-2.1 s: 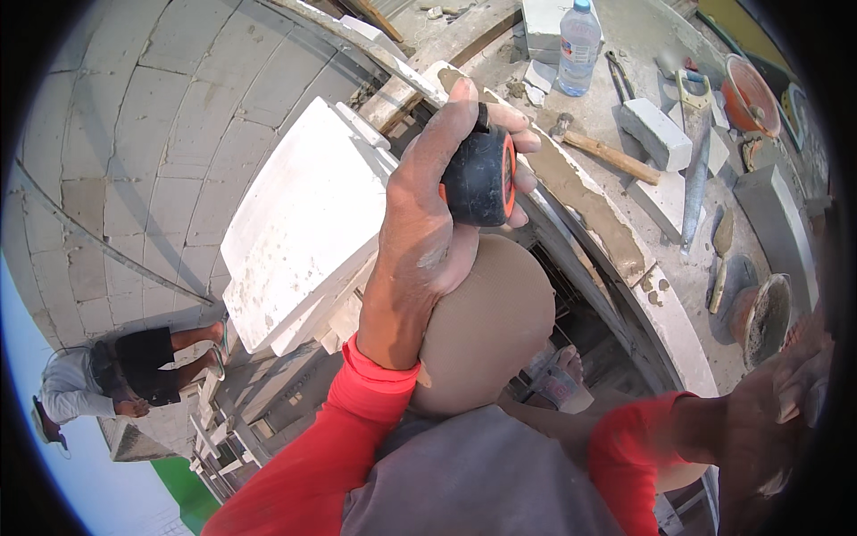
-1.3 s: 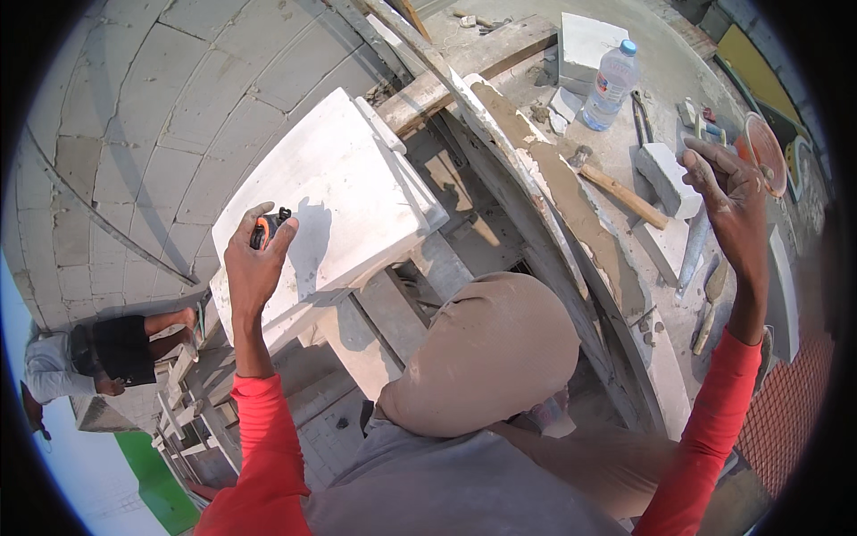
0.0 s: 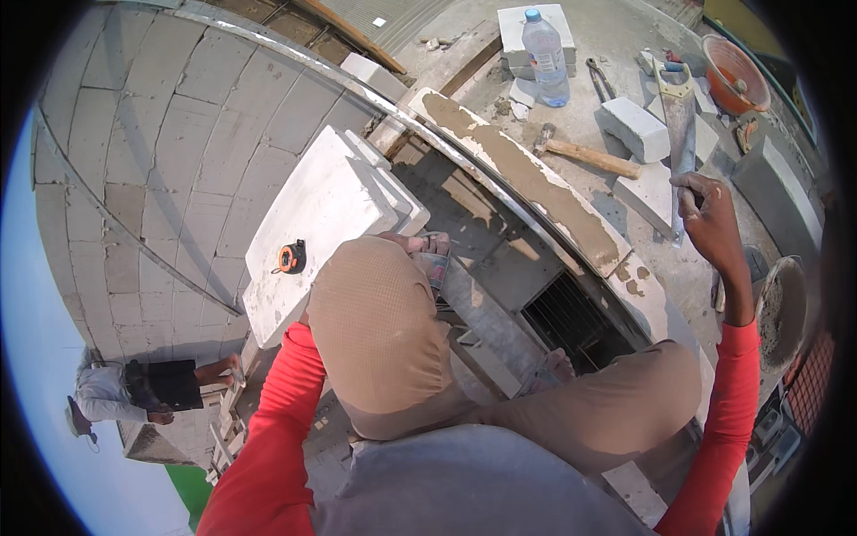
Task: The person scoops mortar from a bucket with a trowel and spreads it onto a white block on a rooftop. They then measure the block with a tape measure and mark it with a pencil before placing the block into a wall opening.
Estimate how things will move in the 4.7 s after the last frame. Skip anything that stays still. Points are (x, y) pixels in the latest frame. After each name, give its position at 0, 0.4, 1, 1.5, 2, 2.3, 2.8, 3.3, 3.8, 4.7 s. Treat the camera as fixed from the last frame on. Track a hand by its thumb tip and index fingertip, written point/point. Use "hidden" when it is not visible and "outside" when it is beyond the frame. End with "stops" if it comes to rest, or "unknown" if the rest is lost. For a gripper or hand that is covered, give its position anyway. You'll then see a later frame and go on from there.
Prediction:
thin white string line: hidden hidden (400, 101) (362, 80) (355, 74) (356, 82) (350, 61) (357, 81) (364, 69) (383, 86)
left hand: (409, 253)/(435, 251) (357, 132)/(363, 133) (343, 76)/(345, 76) (343, 77)/(349, 76) (343, 73)/(349, 70) (338, 79)/(344, 77) (329, 58)/(335, 60) (350, 86)/(358, 84) (329, 66)/(335, 67) (345, 82)/(349, 88)
right hand: (688, 194)/(680, 184) (630, 136)/(623, 130) (394, 51)/(402, 54) (355, 73)/(362, 69) (356, 70)/(354, 67) (357, 80)/(365, 82) (355, 58)/(357, 57) (347, 64)/(355, 69) (350, 58)/(353, 60) (368, 124)/(358, 111)

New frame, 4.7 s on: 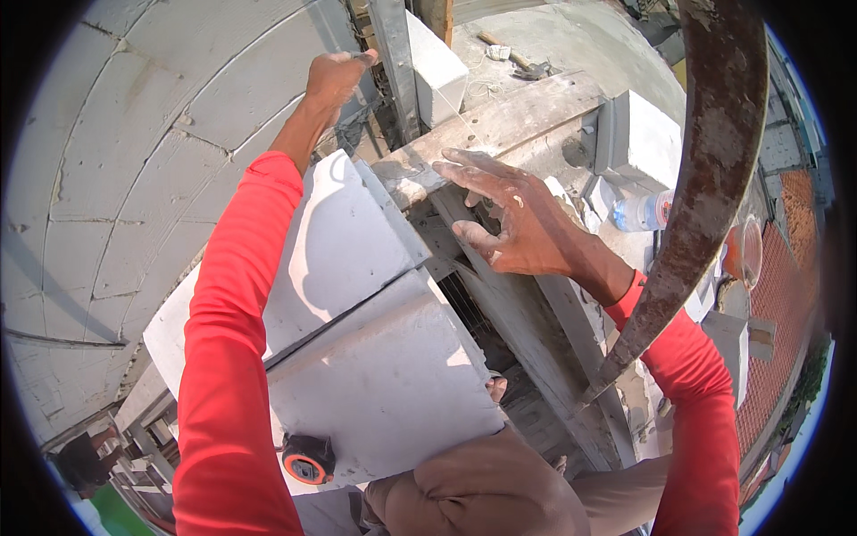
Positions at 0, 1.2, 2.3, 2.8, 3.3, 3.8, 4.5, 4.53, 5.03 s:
thin white string line: (435, 94) (484, 48) (440, 8) (436, 4) outside outside outside outside outside
left hand: (374, 55)/(369, 65) outside outside outside outside outside outside outside outside
right hand: (466, 218)/(447, 173) (593, 223)/(596, 176) (568, 1)/(577, 19) outside outside outside outside outside outside

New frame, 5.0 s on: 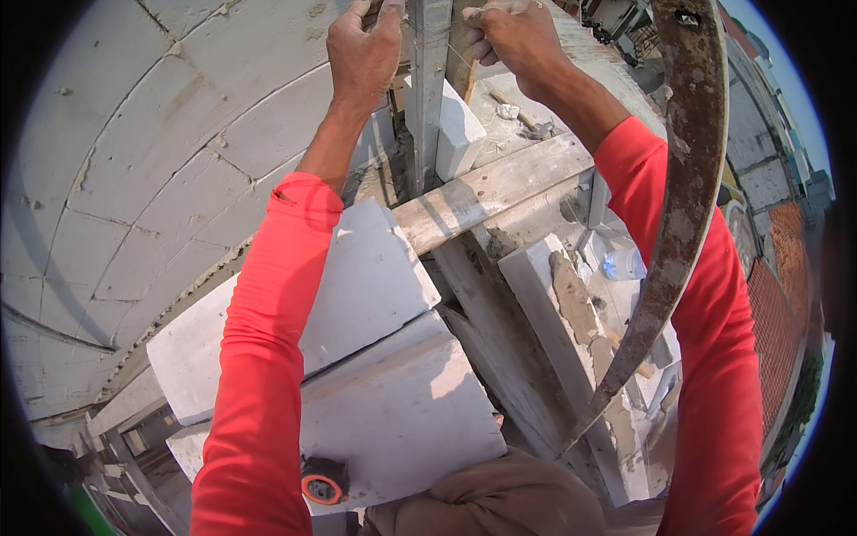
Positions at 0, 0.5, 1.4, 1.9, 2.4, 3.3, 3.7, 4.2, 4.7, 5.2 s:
thin white string line: (453, 47) (469, 68) (525, 408) (525, 450) stops
left hand: (400, 4)/outside outside unknown
right hand: (469, 19)/(471, 28) outside (707, 457)/(700, 467) (674, 442)/(673, 442) (678, 478)/(682, 468) outside outside unknown

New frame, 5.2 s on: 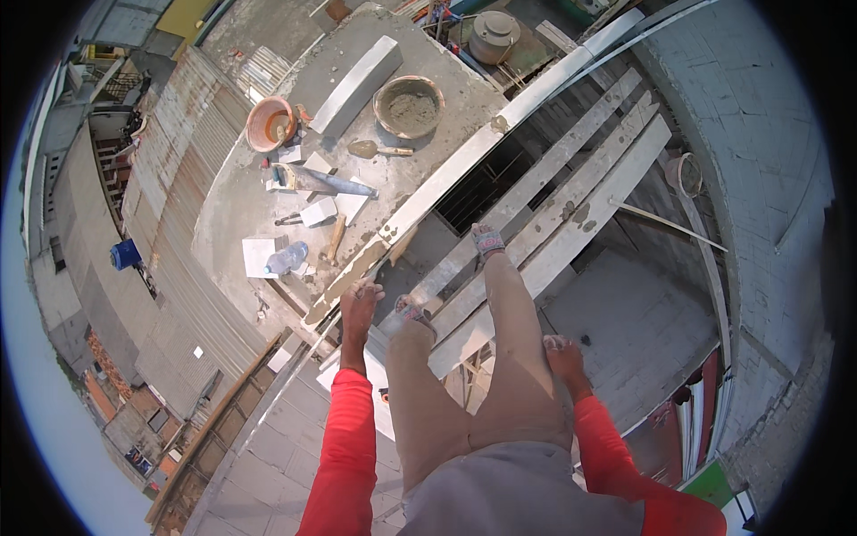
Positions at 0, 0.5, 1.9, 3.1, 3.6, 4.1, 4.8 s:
mortar bucket with wire handle: (408, 107) (408, 107) (370, 250) (618, 270) (600, 354) (612, 340) (667, 282)
left hand: (370, 286)/(372, 281) (398, 140)/(384, 137) (387, 287)/(383, 310) (349, 379)/(349, 378) (319, 356)/(324, 355) (351, 276)/(348, 278) (434, 147)/(425, 157)
right hand: (546, 344)/(554, 340) (538, 305)/(559, 280) (460, 303)/(460, 287) (626, 295)/(621, 296) (605, 371)/(601, 373) (611, 355)/(606, 362) (670, 297)/(665, 310)

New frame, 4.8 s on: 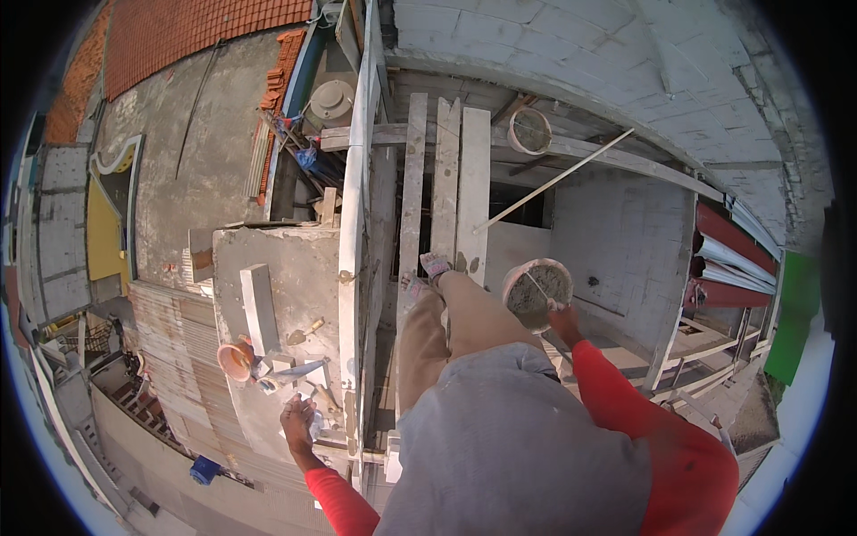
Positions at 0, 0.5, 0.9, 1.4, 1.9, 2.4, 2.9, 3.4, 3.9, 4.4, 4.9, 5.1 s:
mortar bucket with wire handle: (537, 293) (538, 294) (540, 254) (507, 154) (485, 119) (479, 111) (456, 98) stops
thin white string line: hidden hidden hidden hidden hidden hidden (397, 98) (380, 65) (363, 37) (377, 82) (403, 76) (380, 42)
left hand: (295, 398)/(300, 395) (330, 419)/(332, 416) (324, 388)/(322, 385) (349, 257)/(347, 263) (375, 287)/(374, 297) (386, 221)/(387, 227) (395, 102)/(394, 106) (358, 41)/(357, 40) (354, 44)/(357, 46) (363, 64)/(368, 64) (405, 73)/(404, 77) (372, 50)/(364, 50)
right hand: (547, 304)/(553, 313) (542, 312)/(554, 312) (540, 269)/(551, 271) (513, 179)/(516, 183) (491, 136)/(498, 139) (482, 142)/(487, 138) (401, 66)/(399, 67) (365, 28)/(359, 33) (386, 28)/(382, 29) (402, 71)/(400, 75) (396, 58)/(395, 61) (400, 35)/(401, 36)

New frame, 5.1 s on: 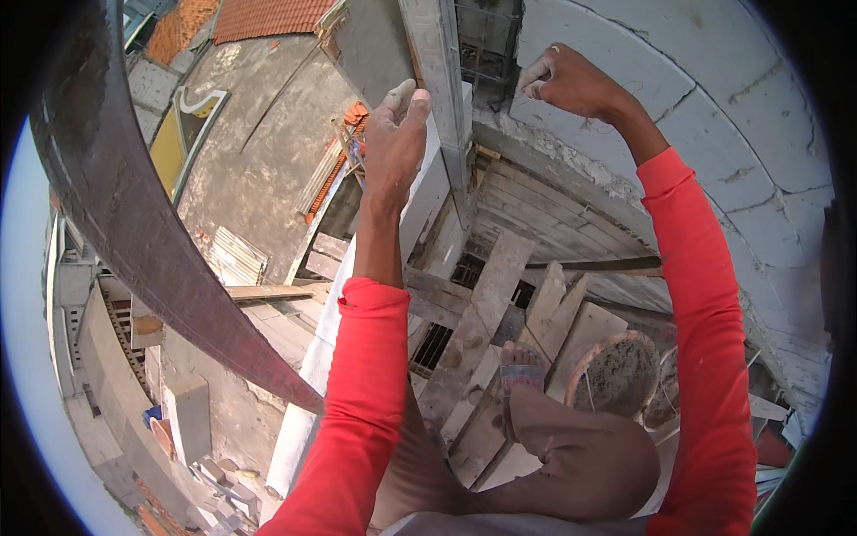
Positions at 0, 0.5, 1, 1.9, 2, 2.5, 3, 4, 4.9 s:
thin white string line: (475, 87) (439, 48) (491, 235) (478, 107) (473, 103) (483, 99) (460, 178) (450, 149) (493, 167)
left hand: (427, 103)/(415, 95) (397, 55)/(410, 56) (506, 269)/(512, 283) (556, 398)/(570, 362) (550, 410)/(566, 382) (450, 117)/(438, 118) (476, 272)/(471, 265) (418, 184)/(444, 194) (564, 271)/(573, 260)
right hand: (527, 85)/(527, 89) outside (478, 158)/(469, 168) (512, 106)/(516, 94) (505, 89)/(511, 77) (509, 88)/(532, 74) (476, 35)/(483, 26) (557, 40)/(609, 37) (554, 407)/(571, 395)

